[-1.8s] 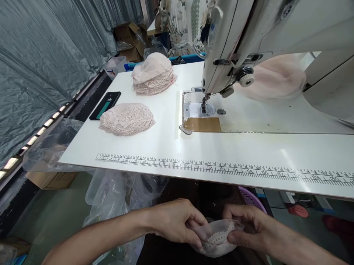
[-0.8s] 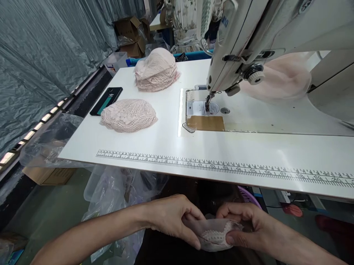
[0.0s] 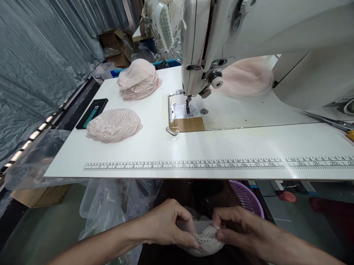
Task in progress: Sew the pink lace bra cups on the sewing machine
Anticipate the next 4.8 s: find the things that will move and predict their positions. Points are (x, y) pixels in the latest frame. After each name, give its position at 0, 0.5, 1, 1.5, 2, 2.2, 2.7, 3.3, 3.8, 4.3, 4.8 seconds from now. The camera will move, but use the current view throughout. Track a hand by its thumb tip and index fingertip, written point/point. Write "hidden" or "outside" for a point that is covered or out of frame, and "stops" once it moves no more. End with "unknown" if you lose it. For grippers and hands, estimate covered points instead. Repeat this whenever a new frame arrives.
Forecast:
pink lace bra cup with mesh lining: (205, 238) (205, 241) (205, 242) (203, 240) (202, 241) (202, 241) (204, 245) (210, 250) (201, 247) (202, 245) (187, 242)
left hand: (202, 251)/(193, 244) (203, 253)/(200, 239) (205, 257)/(203, 244) (203, 255)/(200, 247) (202, 254)/(198, 246) (202, 255)/(196, 247) (215, 255)/(189, 246) (223, 261)/(195, 250) (214, 254)/(194, 249) (212, 254)/(191, 247) (190, 257)/(175, 253)
right hand: (212, 229)/(219, 236) (211, 238)/(215, 239) (212, 244)/(214, 245) (207, 236)/(214, 244) (210, 238)/(214, 243) (209, 236)/(213, 243) (215, 245)/(217, 249) (225, 245)/(228, 256) outside/(218, 249) (211, 249)/(215, 246) (187, 241)/(203, 246)

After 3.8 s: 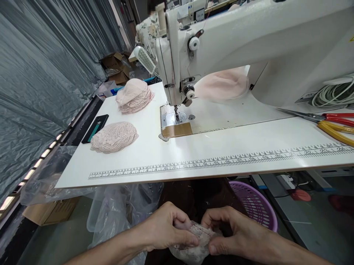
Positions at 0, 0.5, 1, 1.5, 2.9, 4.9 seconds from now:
pink lace bra cup with mesh lining: (196, 243) (196, 241) (181, 236) (118, 173) (129, 94) (129, 94)
pink scalloped lace piece: hidden hidden hidden hidden (93, 137) (150, 141)
left hand: (203, 244)/(186, 243) (200, 245)/(183, 241) (177, 244)/(167, 244) (59, 199)/(95, 193) (116, 138)/(119, 136) (169, 135)/(168, 144)
right hand: (209, 254)/(207, 241) (200, 240)/(205, 239) (177, 233)/(192, 238) (77, 146)/(108, 152) (118, 123)/(120, 125) (216, 124)/(211, 115)

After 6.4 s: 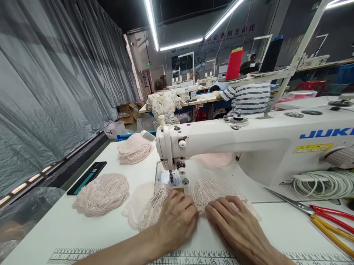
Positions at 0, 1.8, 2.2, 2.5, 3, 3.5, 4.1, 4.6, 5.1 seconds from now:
pink scalloped lace piece: (148, 206) (152, 200) stops
pink scalloped lace piece: (218, 199) (219, 207) stops
sheer pink mesh lining: hidden hidden (215, 167) (222, 172) (335, 236) outside outside outside (211, 193)
left hand: (195, 207)/(193, 215) (217, 196)/(217, 193) (204, 174)/(211, 168) (210, 166)/(207, 160) (270, 189)/(265, 189) outside outside outside (195, 192)/(201, 184)
right hand: (216, 210)/(205, 215) (207, 156)/(205, 150) (210, 155)/(209, 149) (250, 165)/(235, 164) unknown

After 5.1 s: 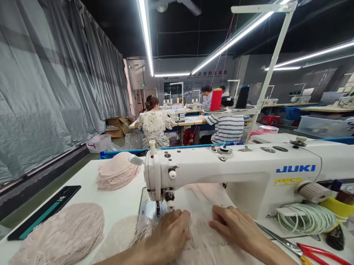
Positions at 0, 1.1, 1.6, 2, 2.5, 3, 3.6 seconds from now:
sheer pink mesh lining: (202, 232) (206, 217) outside hidden hidden hidden hidden
right hand: (214, 218)/(218, 224) (235, 204)/(221, 198) unknown

